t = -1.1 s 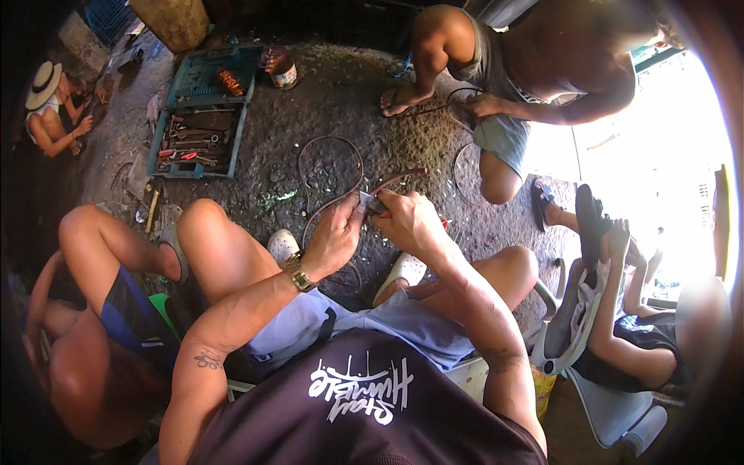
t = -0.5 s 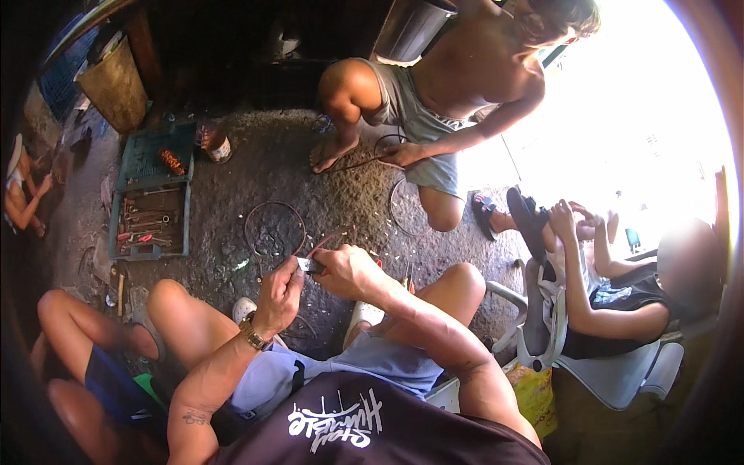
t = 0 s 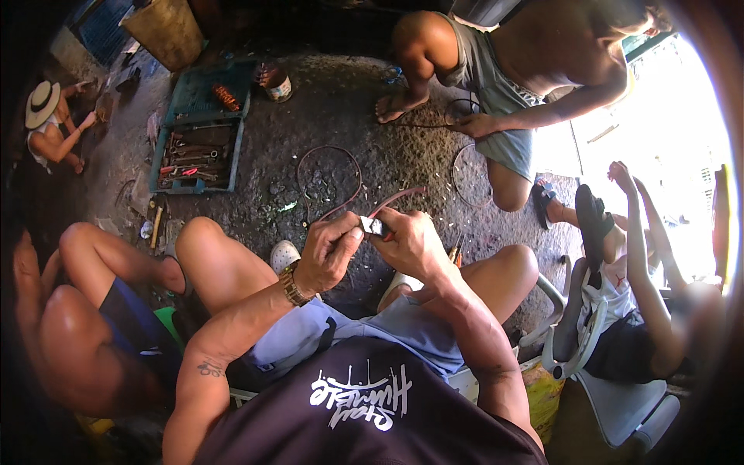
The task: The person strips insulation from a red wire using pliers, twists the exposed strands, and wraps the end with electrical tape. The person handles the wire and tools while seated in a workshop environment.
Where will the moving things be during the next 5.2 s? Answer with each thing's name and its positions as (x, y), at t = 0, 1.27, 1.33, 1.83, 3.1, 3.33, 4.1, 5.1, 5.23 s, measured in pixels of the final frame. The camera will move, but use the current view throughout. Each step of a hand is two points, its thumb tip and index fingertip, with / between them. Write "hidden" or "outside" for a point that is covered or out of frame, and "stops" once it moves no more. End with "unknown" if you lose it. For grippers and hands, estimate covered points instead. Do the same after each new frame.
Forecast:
red wire: (375, 212) (350, 219) (351, 220) (350, 207) (367, 263) (340, 214) (352, 210) (364, 238) (363, 231)
red-handled utility knife: (375, 227) (397, 223) (401, 219) (398, 197) (433, 181) (417, 190) (385, 218) (366, 254) (367, 246)
left hand: (356, 230)/(358, 238) (333, 230)/(336, 239) (340, 233)/(341, 240) (345, 221)/(356, 234) (351, 258)/(349, 266) (330, 227)/(338, 236) (347, 222)/(348, 231) (355, 250)/(358, 247) (358, 246)/(360, 244)
right hand: (372, 235)/(375, 224) (382, 210)/(376, 217) (381, 206)/(373, 217) (375, 184)/(379, 202) (414, 192)/(420, 193) (406, 199)/(414, 200) (370, 225)/(382, 222) (362, 259)/(371, 247) (363, 259)/(369, 243)

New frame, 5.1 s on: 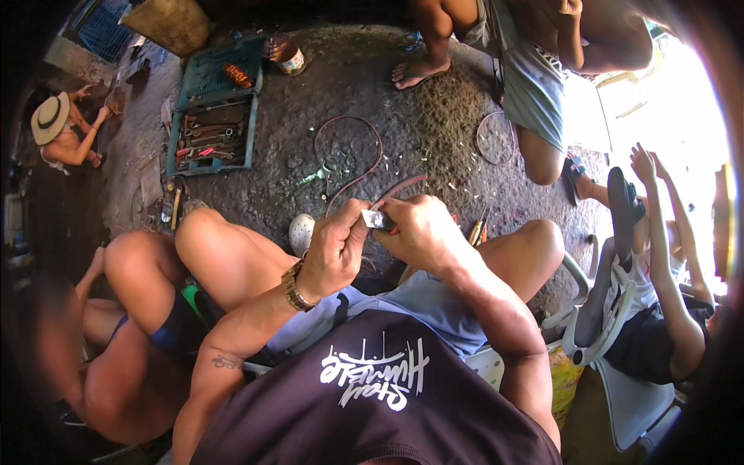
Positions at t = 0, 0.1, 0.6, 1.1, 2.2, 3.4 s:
red wire: (378, 203) (377, 196) (381, 190) (376, 180) (369, 186) (357, 177)
red-handled utility knife: (381, 221) (382, 212) (387, 208) (386, 194) (400, 181) (415, 165)
left hand: (368, 217)/(371, 213) (370, 211)/(373, 209) (369, 211)/(378, 225) (363, 203)/(369, 221) (365, 197)/(359, 203) (345, 194)/(364, 204)
right hand: (377, 226)/(386, 214) (378, 226)/(384, 208) (382, 215)/(388, 198) (386, 201)/(388, 188) (387, 192)/(392, 176) (387, 150)/(392, 173)

